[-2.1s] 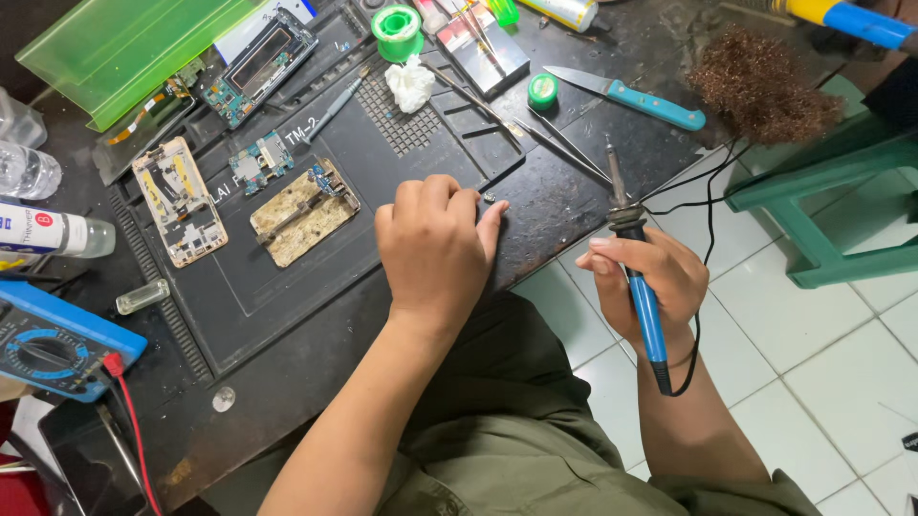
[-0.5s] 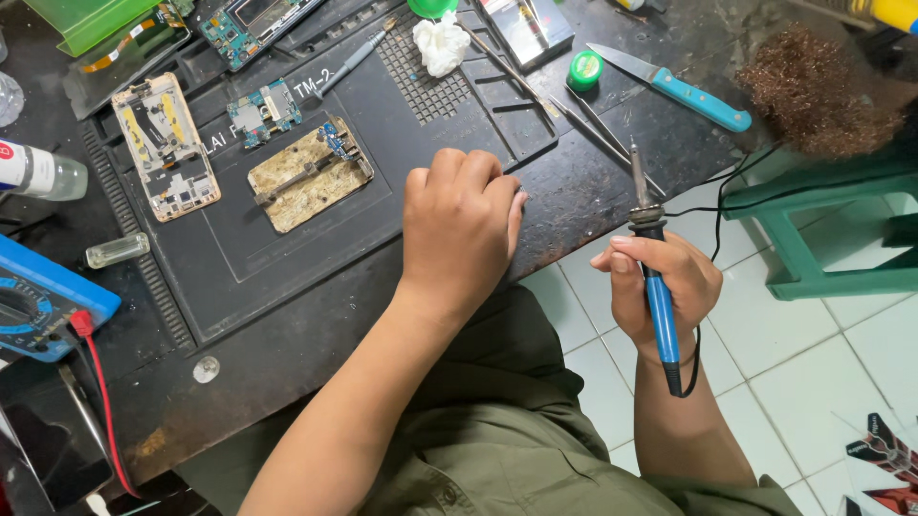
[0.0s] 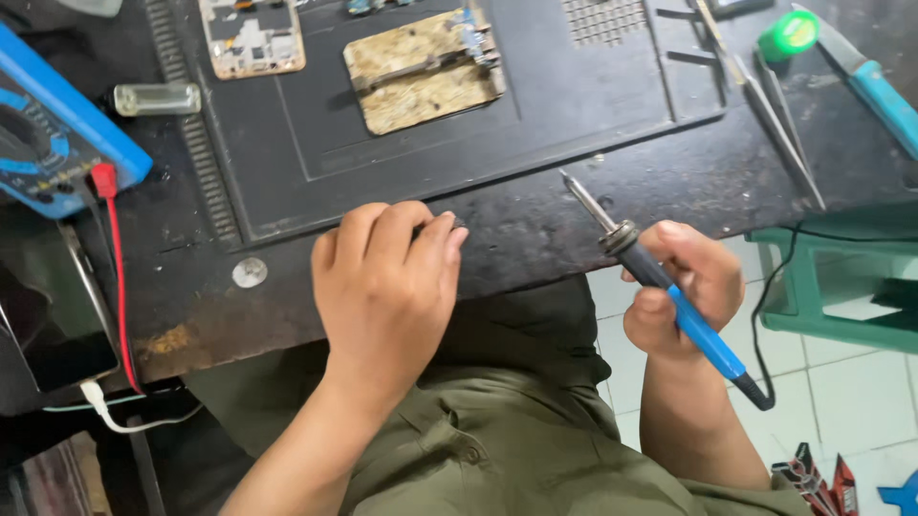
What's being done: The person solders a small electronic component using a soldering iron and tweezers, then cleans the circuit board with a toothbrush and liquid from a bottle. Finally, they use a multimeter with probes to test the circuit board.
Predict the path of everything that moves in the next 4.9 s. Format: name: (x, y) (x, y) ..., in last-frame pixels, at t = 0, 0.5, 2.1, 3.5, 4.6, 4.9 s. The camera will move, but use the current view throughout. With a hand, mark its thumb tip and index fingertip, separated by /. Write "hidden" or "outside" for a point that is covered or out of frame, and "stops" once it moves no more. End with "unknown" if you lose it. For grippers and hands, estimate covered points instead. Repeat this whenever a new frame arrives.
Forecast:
blue-handled soldering iron: (666, 290) (621, 246) (899, 224) (617, 238) (608, 188) (606, 177)
silver metal tweezers: hidden hidden hidden (380, 290) (401, 314) (401, 314)
left hand: (447, 222)/(441, 234) (452, 307)/(427, 255) outside (391, 264)/(381, 255) (416, 265)/(405, 260) (412, 263)/(403, 258)
right hand: (650, 296)/(670, 233) (580, 242)/(600, 209) outside/(907, 207) (569, 227)/(603, 217) (548, 208)/(572, 184) (563, 173)/(579, 177)

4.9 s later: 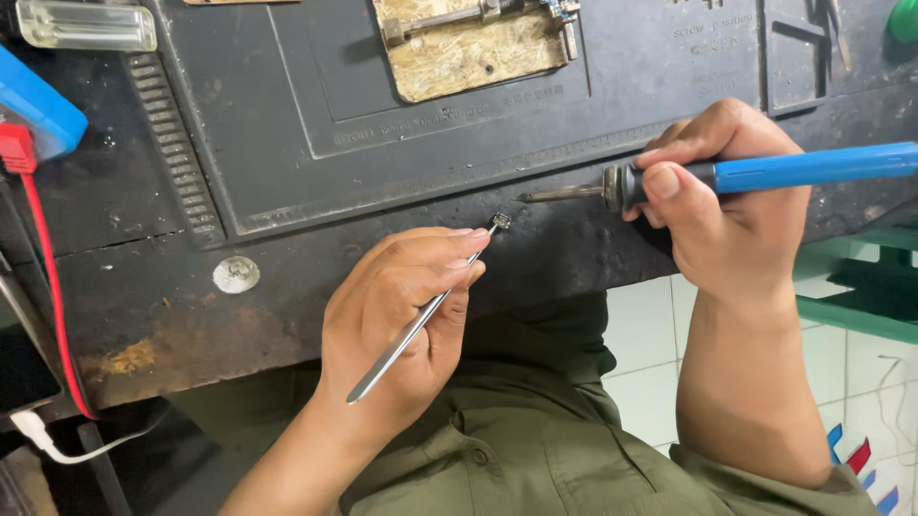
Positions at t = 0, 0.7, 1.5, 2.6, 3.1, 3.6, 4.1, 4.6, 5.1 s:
blue-handled soldering iron: (703, 178) (690, 190) stops
right hand: (655, 170)/(659, 171) (633, 187)/(649, 180) stops

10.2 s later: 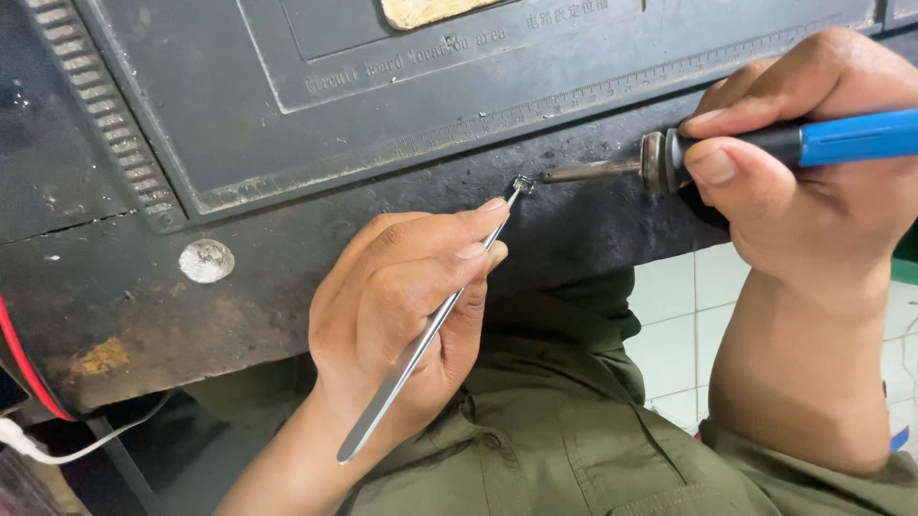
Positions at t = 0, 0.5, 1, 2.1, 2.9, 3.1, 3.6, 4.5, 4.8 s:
blue-handled soldering iron: (783, 146) (792, 152) (797, 155) (801, 152) (800, 148) (803, 147) (795, 150) stops
right hand: (697, 146)/(719, 126) (707, 158)/(736, 127) (712, 162)/(738, 128) (731, 151)/(748, 124) (745, 141)/(754, 119) (753, 138)/(755, 117) (760, 137)/(758, 121) (773, 134)/(759, 122) (782, 130)/(761, 122)

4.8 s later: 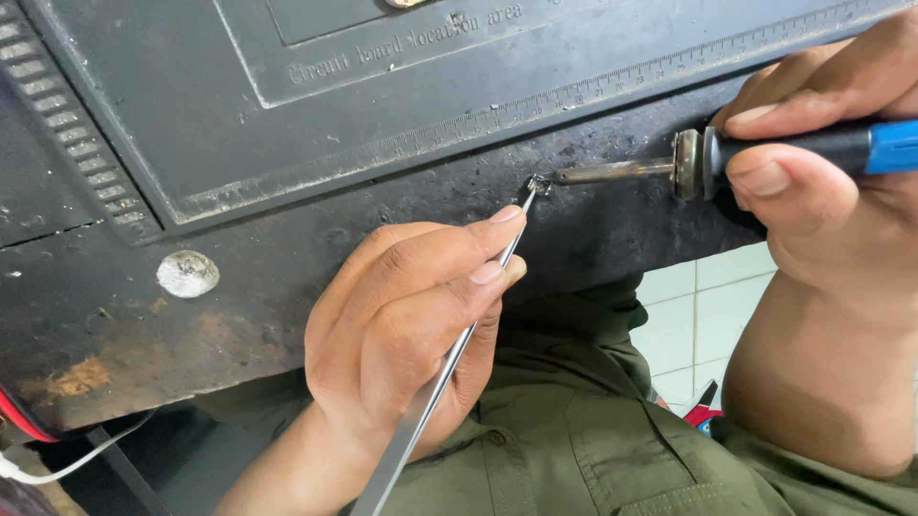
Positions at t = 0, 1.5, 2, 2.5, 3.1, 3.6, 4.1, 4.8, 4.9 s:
blue-handled soldering iron: (848, 151) (874, 141) (906, 133) (869, 178) (800, 300) (780, 297) stops
silver metal tweezers: (448, 364) (447, 363) (453, 346) (460, 341) (451, 355) (449, 367) (448, 367) (453, 360) (454, 360)
right hand: (837, 128)/(805, 114) (865, 113)/(808, 108) (886, 110)/(809, 107) (788, 184)/(787, 142) (741, 265)/(742, 259) (719, 273)/(737, 246) (713, 264)/(735, 238) (733, 256)/(735, 283) (730, 256)/(726, 263)

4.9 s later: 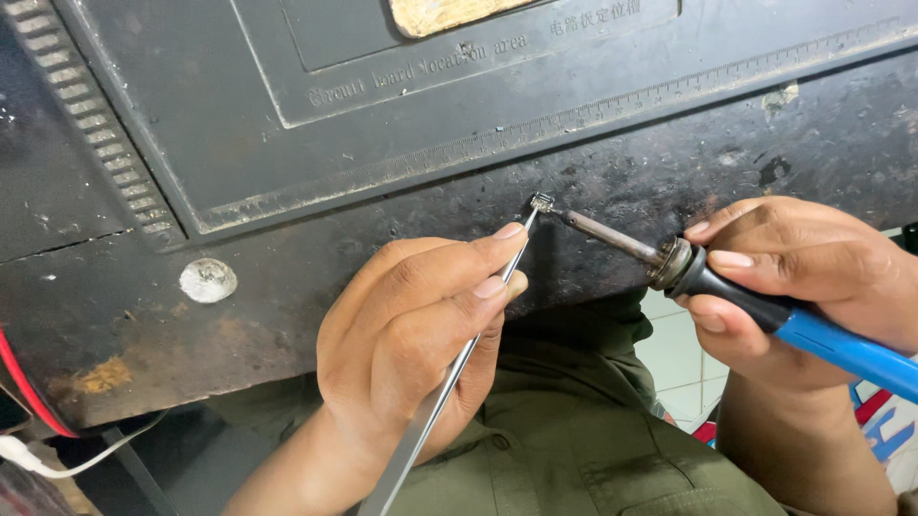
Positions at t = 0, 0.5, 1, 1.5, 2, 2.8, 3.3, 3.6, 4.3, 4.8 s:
blue-handled soldering iron: (770, 314) (772, 316) (803, 315) (841, 305) (916, 311) (809, 283) (816, 284) (816, 283) (820, 282) (869, 275)
silver metal tweezers: (453, 373) (451, 371) (441, 364) (433, 326) (491, 314) (487, 341) (491, 332) (489, 330) (488, 327) (493, 313)
small metal electronic component: (542, 202) (540, 201) (553, 195) (553, 195) (553, 195) (579, 188) (581, 189) (581, 188) (581, 184) (582, 178)
left hand: (504, 281)/(492, 289) (502, 289)/(492, 290) (485, 293)/(475, 287) (495, 275)/(481, 280) (553, 275)/(542, 277) (537, 289)/(530, 299) (529, 271)/(537, 277) (531, 268)/(532, 275) (532, 266)/(533, 270) (529, 255)/(536, 265)
right hand: (724, 277)/(720, 284) (727, 285)/(720, 271) (750, 277)/(748, 263) (790, 276)/(801, 241) (895, 273)/(898, 238) (751, 257)/(770, 237) (751, 247)/(776, 233) (752, 249)/(770, 231) (758, 248)/(780, 229) (825, 238)/(828, 219)

